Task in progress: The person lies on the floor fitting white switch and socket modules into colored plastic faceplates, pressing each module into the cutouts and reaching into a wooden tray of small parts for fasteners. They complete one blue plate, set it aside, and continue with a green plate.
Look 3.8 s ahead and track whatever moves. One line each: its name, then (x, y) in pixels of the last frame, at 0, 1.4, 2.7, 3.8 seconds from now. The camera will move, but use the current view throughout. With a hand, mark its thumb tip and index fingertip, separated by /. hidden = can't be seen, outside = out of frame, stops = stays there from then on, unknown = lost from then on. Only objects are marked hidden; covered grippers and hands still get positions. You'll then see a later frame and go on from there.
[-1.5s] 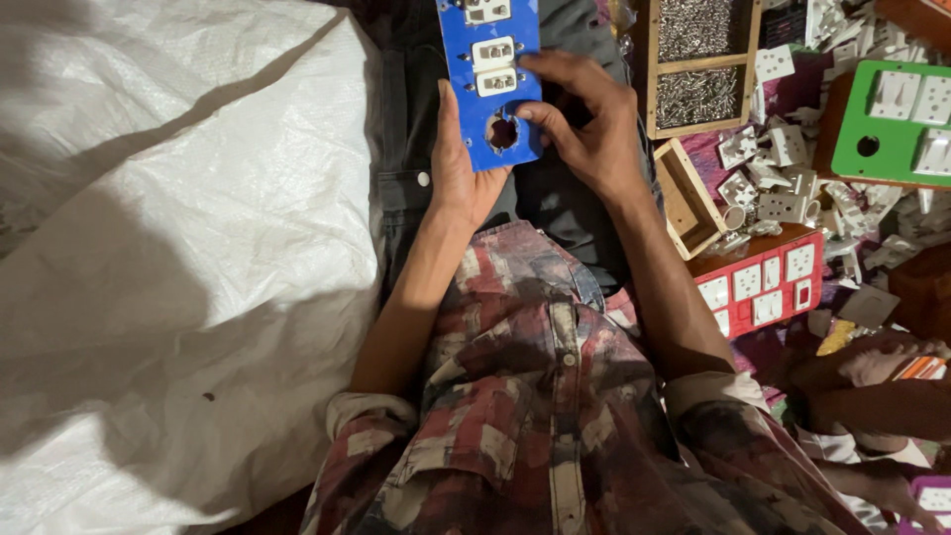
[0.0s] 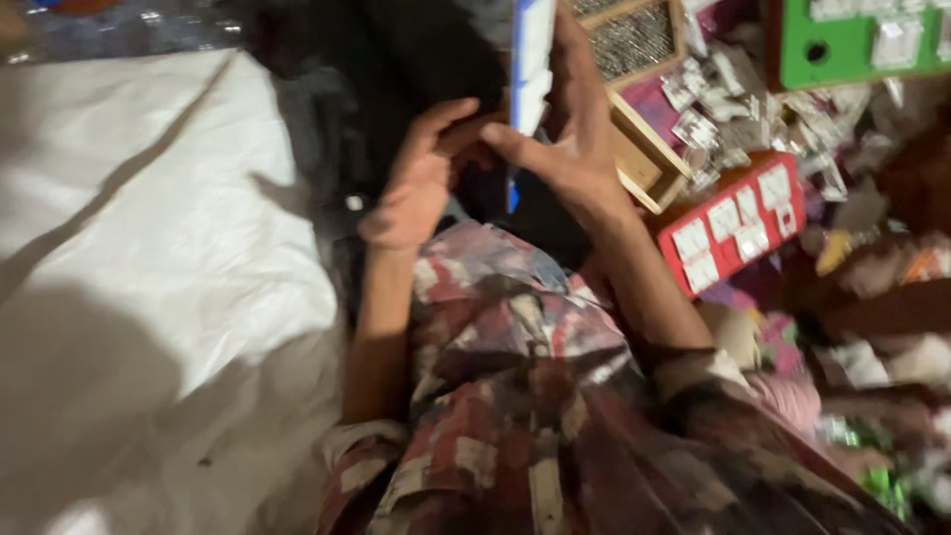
blue faceplate with white modules: (526, 89) (646, 151) (638, 151) (578, 86)
wooden switch box: (646, 153) hidden hidden (483, 58)
left hand: (393, 207)/(459, 99) (363, 130)/(429, 93) (364, 133)/(428, 98) (468, 180)/(469, 96)
right hand: (495, 140)/(561, 4) (649, 189)/(697, 106) (640, 195)/(672, 139) (592, 161)/(653, 70)

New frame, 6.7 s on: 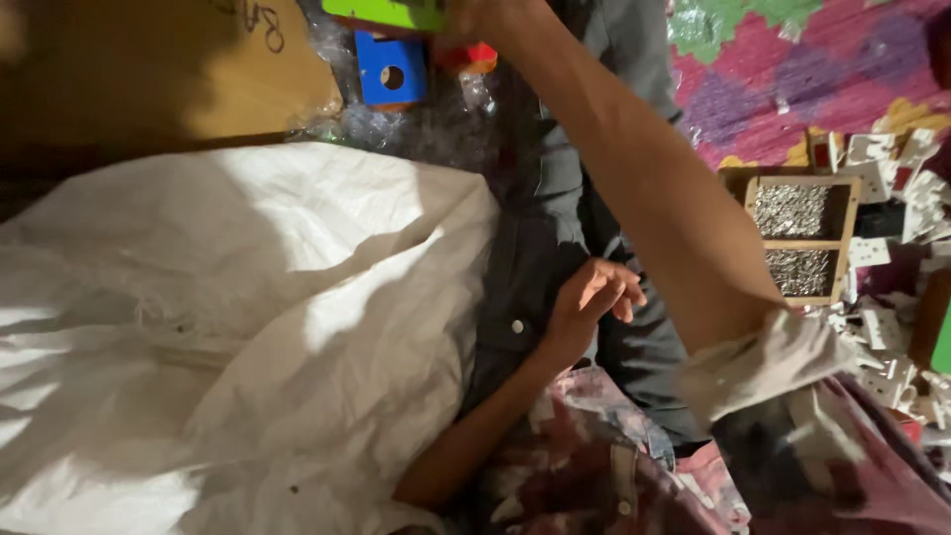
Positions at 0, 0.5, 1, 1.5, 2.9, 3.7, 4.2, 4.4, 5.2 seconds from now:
lime green faceplate: hidden (595, 237) (689, 437) (803, 433) (735, 379) (694, 336) (704, 352) (701, 350) (712, 360)
wooden switch box: hidden (559, 288) (686, 417) (808, 435) (425, 150) (425, 150) (425, 150) (425, 150) hidden
white socket module: hidden hidden hidden hidden hidden hidden hidden (867, 400) (687, 385)
left hand: (615, 283)/(628, 282) (590, 337)/(586, 266) (667, 482)/(662, 386) (694, 505)/(707, 390) (642, 386)/(661, 330) (630, 340)/(649, 314) (625, 341)/(664, 325) (621, 337)/(658, 321) (654, 411)/(665, 310)

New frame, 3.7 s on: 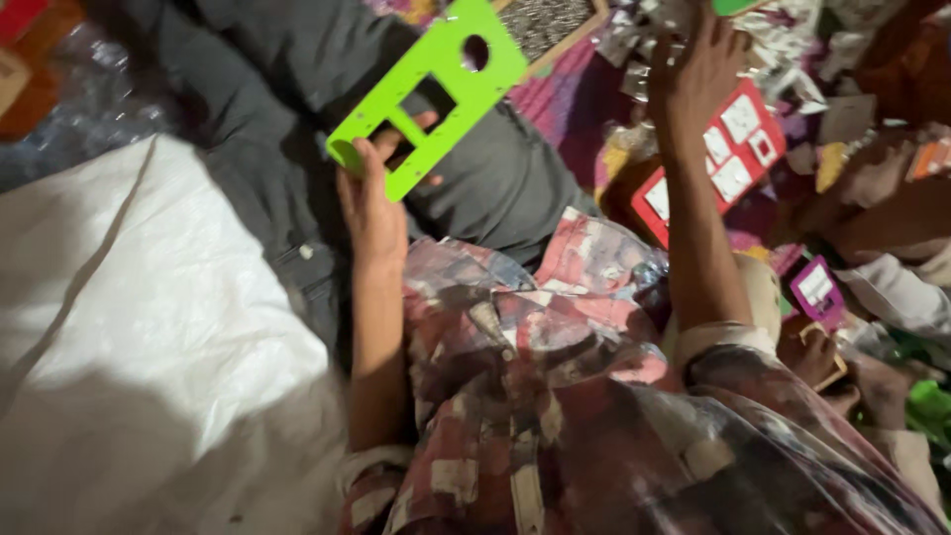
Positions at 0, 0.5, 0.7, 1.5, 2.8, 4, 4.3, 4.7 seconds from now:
lime green faceplate: (426, 100) (432, 105) (431, 106) (415, 104) (421, 104) (449, 122) stops
white socket module: hidden hidden (650, 54) (413, 144) (381, 149) (410, 147) (409, 151) (409, 158)
left hand: (361, 144)/(384, 110) (339, 146)/(400, 110) (337, 146)/(394, 110) (393, 188)/(366, 91) (370, 142)/(363, 114) (406, 142)/(396, 116) (407, 149)/(393, 119) (411, 154)/(395, 123)
right hand: (665, 39)/(695, 7) (640, 25)/(662, 13) (628, 27)/(645, 28) (424, 175)/(432, 148) (565, 12)/(565, 3) (523, 42)/(517, 42) (439, 124)/(418, 128) (418, 137)/(402, 134)

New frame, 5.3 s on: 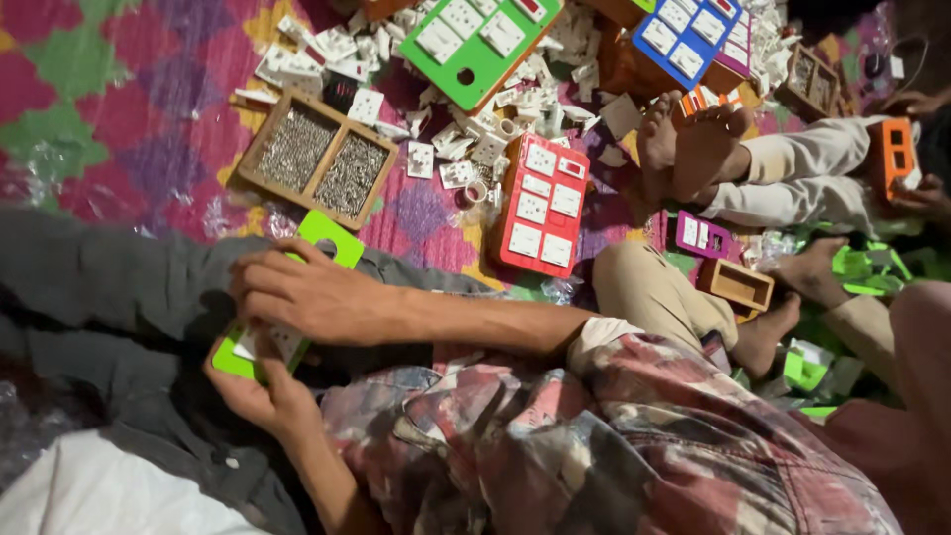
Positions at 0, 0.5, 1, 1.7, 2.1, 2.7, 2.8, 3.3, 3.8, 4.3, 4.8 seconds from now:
white socket module: (264, 345) (254, 341) (258, 339) (253, 341) (252, 340) hidden hidden hidden (252, 317) stops
left hand: (264, 340)/(239, 331) (266, 332)/(237, 324) (261, 330)/(235, 324) (261, 330)/(234, 323) (261, 333)/(233, 325) (239, 326)/(229, 347) (239, 326)/(224, 346) (245, 333)/(210, 349) (248, 340)/(216, 351) (205, 378)/(207, 383) (221, 371)/(228, 366)
right hand: (277, 327)/(251, 310) (270, 328)/(249, 309) (276, 320)/(251, 302) (270, 324)/(249, 300) (280, 339)/(257, 314) (258, 401)/(233, 390) (252, 400)/(232, 387) (250, 401)/(224, 388) (251, 401)/(223, 391) (254, 395)/(229, 382) (258, 400)/(232, 392)

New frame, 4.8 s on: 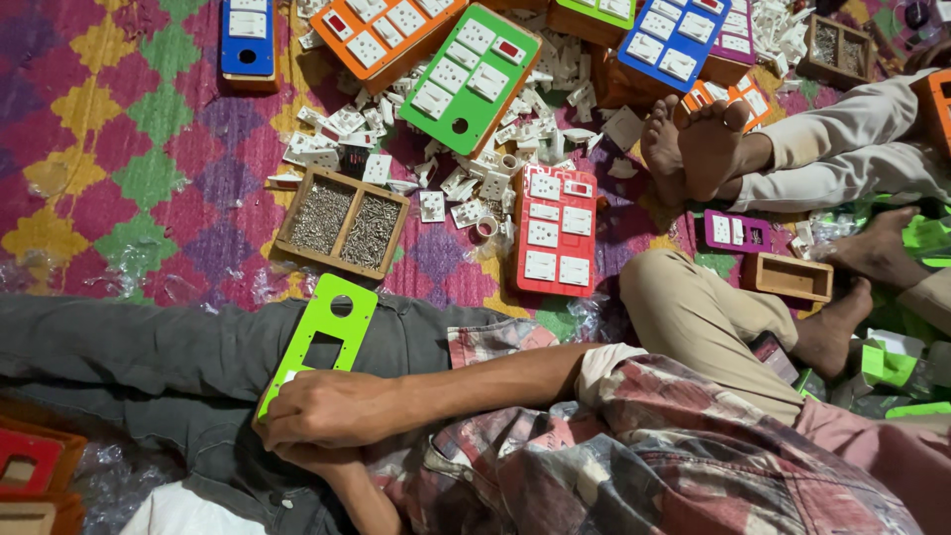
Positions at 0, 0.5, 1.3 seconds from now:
white socket module: (291, 379) (291, 379) (310, 387)
left hand: (276, 426)/(281, 421) (277, 411)/(288, 401) (301, 390)/(285, 382)
right hand: (296, 450)/(274, 445) (301, 449)/(268, 447) (307, 376)/(297, 368)

